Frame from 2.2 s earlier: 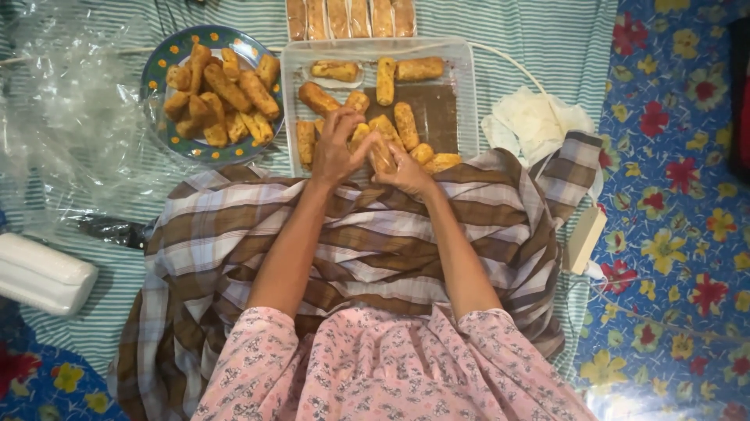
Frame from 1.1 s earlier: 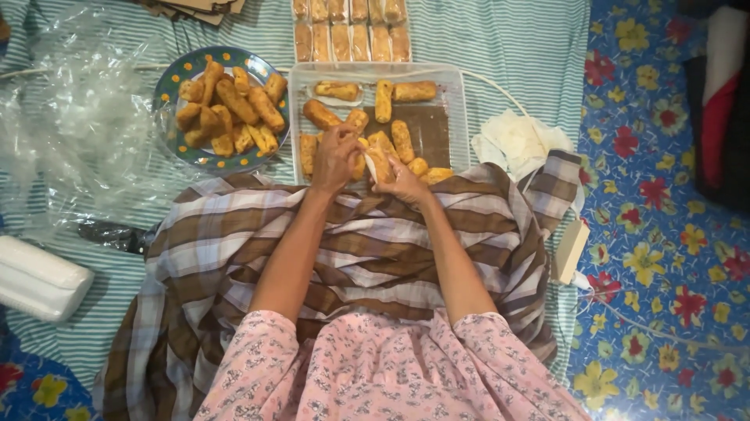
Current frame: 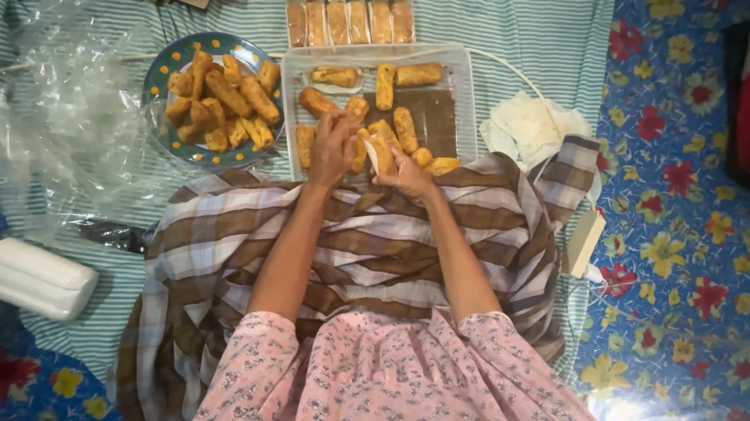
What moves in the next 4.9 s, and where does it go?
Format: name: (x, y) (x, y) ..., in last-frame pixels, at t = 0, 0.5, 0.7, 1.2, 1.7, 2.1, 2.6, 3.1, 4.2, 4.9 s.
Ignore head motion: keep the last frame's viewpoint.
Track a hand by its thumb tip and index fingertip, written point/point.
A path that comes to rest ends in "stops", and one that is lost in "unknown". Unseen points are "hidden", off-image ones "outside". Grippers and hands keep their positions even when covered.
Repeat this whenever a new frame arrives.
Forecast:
left hand: (356, 135)/(360, 131) (359, 138)/(360, 138) (356, 136)/(357, 134) (359, 140)/(358, 137) (382, 158)/(369, 128) (376, 144)/(361, 121) (372, 137)/(361, 119) (382, 151)/(368, 120) (373, 147)/(363, 121) (376, 145)/(363, 119)

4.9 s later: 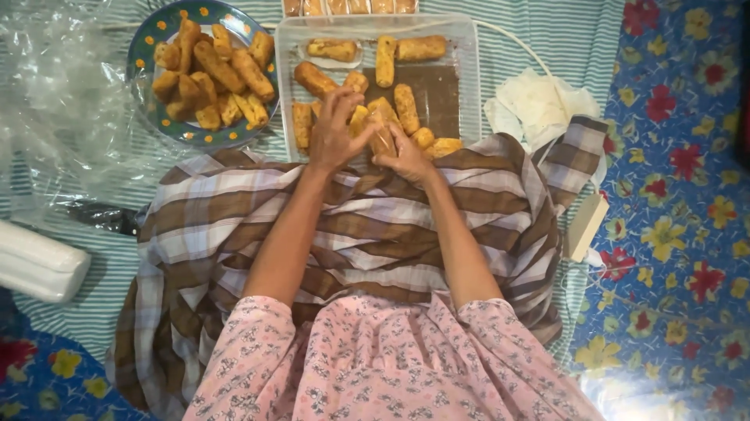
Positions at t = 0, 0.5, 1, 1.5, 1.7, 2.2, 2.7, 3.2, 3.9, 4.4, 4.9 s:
fried roll in clear plastic wrapper: (381, 136) (381, 134) (381, 136) (382, 133) (382, 136) (378, 132) (385, 129) (400, 114) (389, 125) (384, 129) (382, 130)
left hand: (377, 126)/(364, 98) (368, 116)/(359, 97) (376, 131)/(367, 103) (383, 143)/(372, 107) (375, 132)/(367, 105) (380, 139)/(367, 104) (374, 122)/(364, 99) (385, 141)/(380, 134) (379, 140)/(379, 135) (371, 124)/(366, 118) (362, 115)/(361, 101)
right hand: (376, 161)/(380, 127) (377, 159)/(378, 127) (382, 153)/(383, 126) (381, 149)/(386, 122) (380, 153)/(385, 123) (382, 148)/(386, 123) (385, 136)/(390, 112) (405, 114)/(407, 100) (378, 150)/(391, 118) (375, 161)/(384, 122) (372, 162)/(381, 121)

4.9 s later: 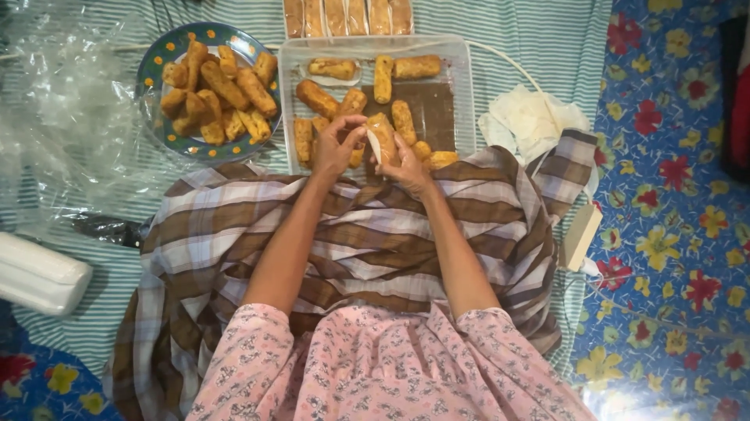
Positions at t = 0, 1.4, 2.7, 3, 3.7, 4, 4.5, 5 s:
fried roll in clear plastic wrapper: (382, 141) (378, 149) (370, 155) stops
left hand: (362, 127)/(361, 114) (351, 129)/(355, 131) stops
right hand: (372, 172)/(381, 133) (376, 176)/(377, 140) (370, 179)/(368, 140) stops

